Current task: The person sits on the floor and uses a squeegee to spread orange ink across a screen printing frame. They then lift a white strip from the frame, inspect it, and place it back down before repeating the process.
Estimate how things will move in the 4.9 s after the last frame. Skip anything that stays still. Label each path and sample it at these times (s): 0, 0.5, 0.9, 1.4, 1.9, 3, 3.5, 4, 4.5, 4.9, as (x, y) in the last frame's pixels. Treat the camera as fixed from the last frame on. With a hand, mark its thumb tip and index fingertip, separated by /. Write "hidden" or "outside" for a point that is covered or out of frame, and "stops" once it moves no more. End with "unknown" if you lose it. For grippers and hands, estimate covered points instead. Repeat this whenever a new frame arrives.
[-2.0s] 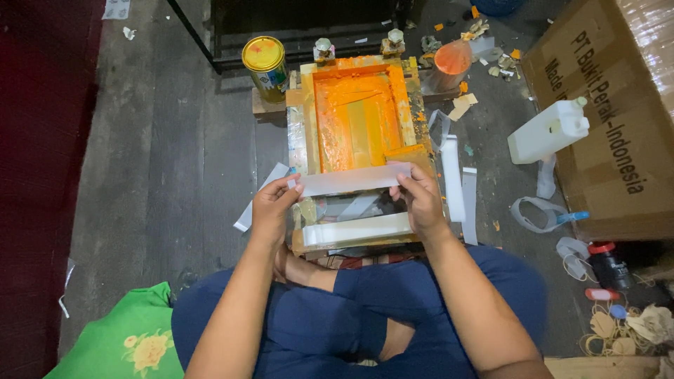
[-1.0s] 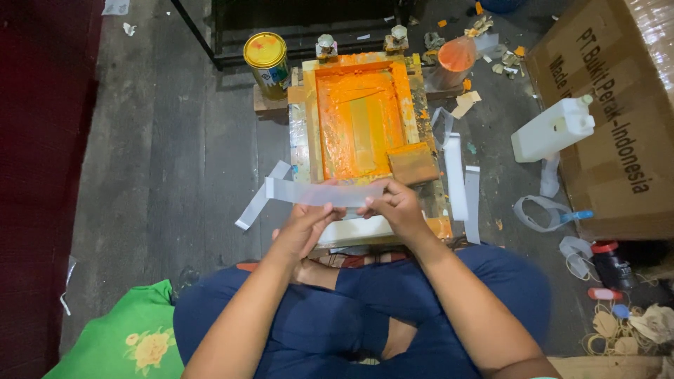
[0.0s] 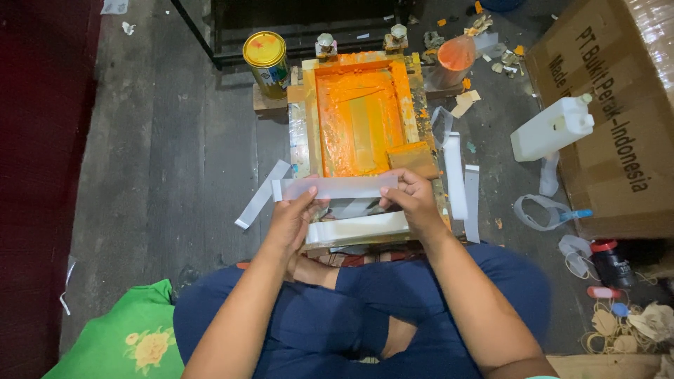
translucent white strip: (336, 187) (350, 180) (351, 179) (352, 178) (357, 177) (404, 205) (390, 193) (371, 187) (354, 182) (347, 182)
left hand: (316, 189)/(316, 176) (307, 184)/(304, 174) (302, 183)/(301, 175) (300, 186)/(302, 179) (309, 192)/(306, 178) (344, 211)/(343, 197) (338, 206)/(335, 192) (323, 194)/(318, 182) (306, 188)/(301, 177) (298, 186)/(291, 178)
right hand: (382, 189)/(382, 178) (399, 177)/(399, 167) (403, 174)/(403, 168) (415, 174)/(404, 171) (404, 173)/(416, 159) (354, 207)/(349, 193) (369, 200)/(364, 184) (384, 187)/(379, 175) (391, 182)/(388, 168) (393, 179)/(388, 166)

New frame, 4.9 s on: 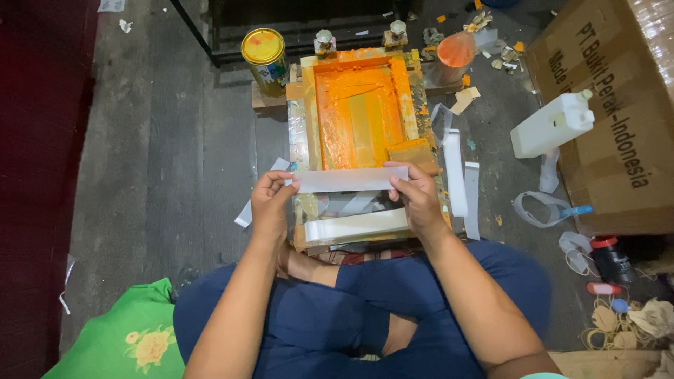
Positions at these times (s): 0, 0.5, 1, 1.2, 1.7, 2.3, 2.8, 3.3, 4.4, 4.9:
translucent white strip: (347, 179) (343, 178) (340, 178) (337, 181) (308, 207) (327, 194) (338, 183) (346, 177) (281, 186) (246, 176)
left hand: (297, 184)/(290, 175) (294, 183)/(279, 168) (291, 178)/(283, 162) (310, 181)/(311, 170) (347, 205)/(351, 187) (331, 195)/(331, 180) (317, 188)/(314, 171) (298, 180)/(294, 167) (245, 211)/(244, 198) (236, 197)/(225, 201)
right hand: (392, 176)/(387, 163) (396, 175)/(388, 165) (395, 175)/(388, 165) (390, 177)/(383, 167) (360, 207)/(359, 194) (376, 192)/(378, 181) (390, 181)/(390, 170) (398, 175)/(398, 165) (321, 155)/(320, 145) (266, 145)/(257, 139)

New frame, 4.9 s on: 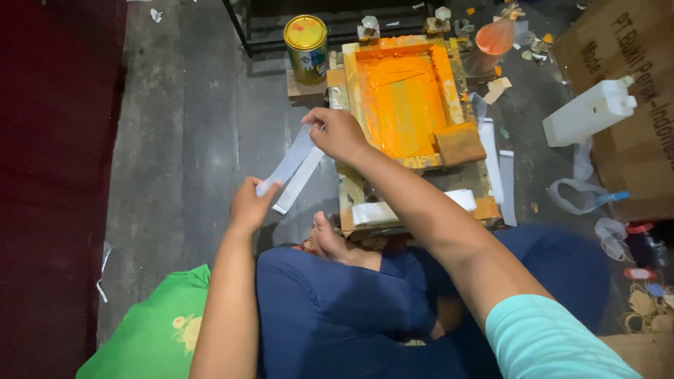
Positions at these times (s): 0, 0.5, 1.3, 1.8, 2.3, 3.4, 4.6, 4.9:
translucent white strip: (290, 161) (296, 163) (400, 178) (417, 185) (415, 214) (402, 153) (405, 158) (406, 160)
wooden squeegee: (460, 144) (460, 144) (458, 146) (457, 147) (466, 131) (479, 97) (476, 105) (474, 108)
wooden screen printing frame with orange ink: (404, 102) (404, 102) (404, 102) (404, 102) (412, 96) (415, 78) stops
left hand: (277, 183)/(264, 188) (292, 188)/(275, 186) (391, 216)/(389, 199) (411, 217)/(406, 202) (411, 243)/(407, 229) (426, 194)/(412, 176) (429, 205)/(413, 187) (430, 205)/(414, 187)
right hand: (313, 128)/(305, 123) (313, 124)/(307, 122) (422, 126)/(420, 102) (440, 173)/(428, 137) (445, 159)/(450, 139) (453, 129)/(469, 102) (452, 137)/(466, 111) (451, 140)/(463, 114)

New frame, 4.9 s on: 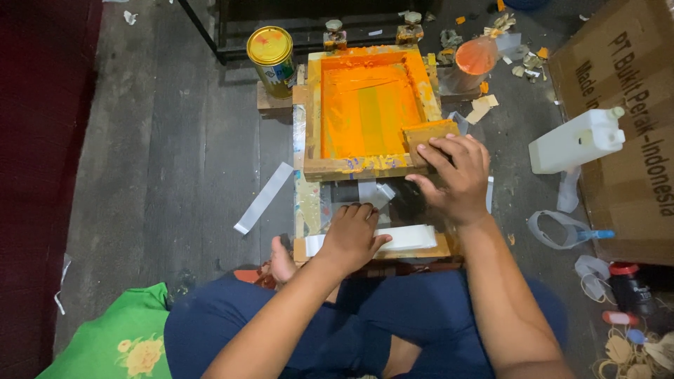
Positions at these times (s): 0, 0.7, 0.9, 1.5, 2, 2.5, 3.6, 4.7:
wooden squeegee: (432, 141) (428, 150) (427, 155) (424, 167) (422, 174) (421, 176) (420, 175) (380, 140)
wooden screen printing frame with orange ink: (373, 108) (373, 114) (373, 115) (371, 122) stops
left hand: (388, 237)/(376, 214) (389, 240)/(376, 216) (389, 240)/(377, 215) (389, 244)/(379, 219) (390, 243)/(381, 221) (389, 242)/(379, 219) (389, 239)/(377, 217) (348, 214)/(333, 179)
right hand: (408, 173)/(418, 148) (409, 179)/(414, 155) (409, 183)/(412, 157) (403, 193)/(405, 164) (402, 195)/(401, 167) (410, 196)/(401, 167) (405, 204)/(392, 161) (377, 149)/(362, 130)

